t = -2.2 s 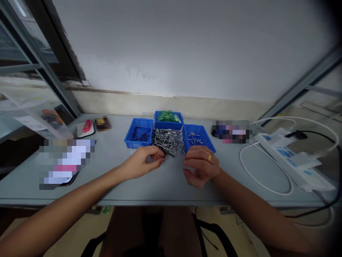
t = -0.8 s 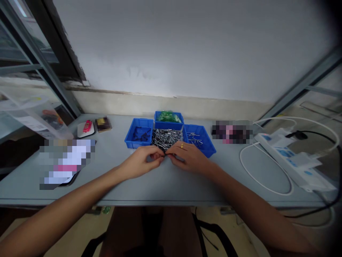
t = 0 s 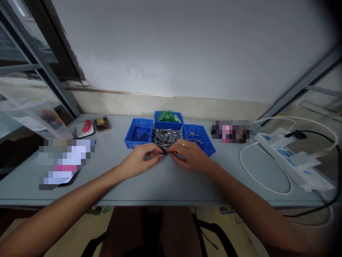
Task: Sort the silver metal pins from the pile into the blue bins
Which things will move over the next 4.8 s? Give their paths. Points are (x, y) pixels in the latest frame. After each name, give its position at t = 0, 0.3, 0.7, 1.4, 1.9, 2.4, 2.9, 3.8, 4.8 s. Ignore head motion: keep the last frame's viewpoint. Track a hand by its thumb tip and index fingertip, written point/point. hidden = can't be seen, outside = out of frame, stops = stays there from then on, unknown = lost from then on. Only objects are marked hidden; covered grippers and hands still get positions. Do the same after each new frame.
right hand: (172, 154)/(167, 153) (172, 153)/(167, 152) (171, 152)/(169, 151) (169, 158)/(164, 156) (168, 163)/(161, 158) (170, 161)/(163, 157) (171, 157)/(163, 153) (170, 153)/(168, 151) (169, 163)/(160, 158)

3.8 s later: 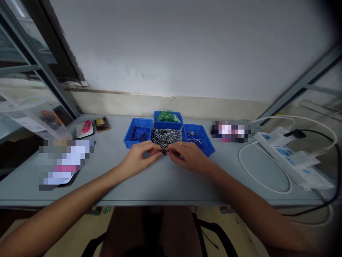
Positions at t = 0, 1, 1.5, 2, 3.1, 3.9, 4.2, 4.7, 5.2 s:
right hand: (170, 153)/(167, 151) (168, 163)/(159, 158) (170, 160)/(162, 156) (170, 156)/(163, 150) (168, 157)/(163, 155) (168, 161)/(162, 158) (170, 159)/(163, 155) (170, 155)/(164, 151) (168, 152)/(166, 150)

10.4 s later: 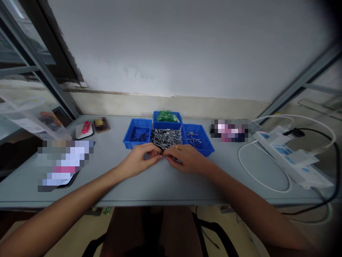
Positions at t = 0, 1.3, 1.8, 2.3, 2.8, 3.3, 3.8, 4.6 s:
left hand: (161, 156)/(161, 157) (144, 137)/(145, 132) (145, 137)/(146, 134) (151, 146)/(154, 144) (156, 153)/(159, 152) (156, 152)/(154, 152) (157, 147)/(158, 145) (161, 147)/(162, 145)

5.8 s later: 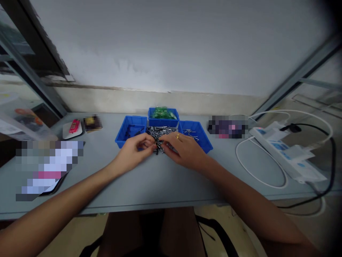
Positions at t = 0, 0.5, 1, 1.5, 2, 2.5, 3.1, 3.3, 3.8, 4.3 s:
silver metal pin: (158, 142) (158, 144) (156, 143) (155, 143) (154, 143) (154, 142) (154, 143) (153, 143) (140, 130) (137, 129)
left hand: (156, 146)/(155, 145) (156, 146)/(156, 144) (154, 144)/(155, 145) (152, 146)/(154, 144) (152, 147)/(153, 145) (152, 145)/(152, 144) (152, 146)/(152, 145) (152, 146)/(152, 145) (139, 133)/(139, 133) (136, 132)/(136, 132)
right hand: (164, 146)/(159, 141) (163, 145)/(161, 144) (165, 142)/(164, 143) (165, 143)/(164, 144) (165, 142)/(164, 143) (165, 142)/(164, 143) (164, 145)/(164, 146) (165, 145)/(163, 146) (165, 146)/(163, 146) (163, 150)/(161, 149)

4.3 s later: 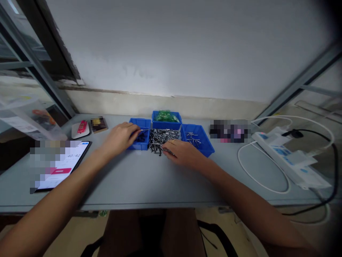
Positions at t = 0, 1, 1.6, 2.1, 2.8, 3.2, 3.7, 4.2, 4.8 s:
silver metal pin: (162, 148) (178, 136) hidden hidden hidden hidden hidden hidden hidden
left hand: (142, 134)/(141, 134) (158, 155)/(161, 152) (159, 160)/(162, 155) (157, 158)/(160, 156) (157, 153)/(156, 153) (160, 152)/(160, 150) (162, 152)/(160, 153) (159, 152)/(158, 152) (159, 150)/(161, 147)
right hand: (166, 151)/(165, 150) (179, 137)/(180, 138) (188, 131)/(188, 132) (174, 155)/(170, 152) (164, 152)/(165, 152) (164, 150)/(166, 150) (164, 153)/(164, 153) (166, 148)/(165, 146) (165, 151)/(165, 150)

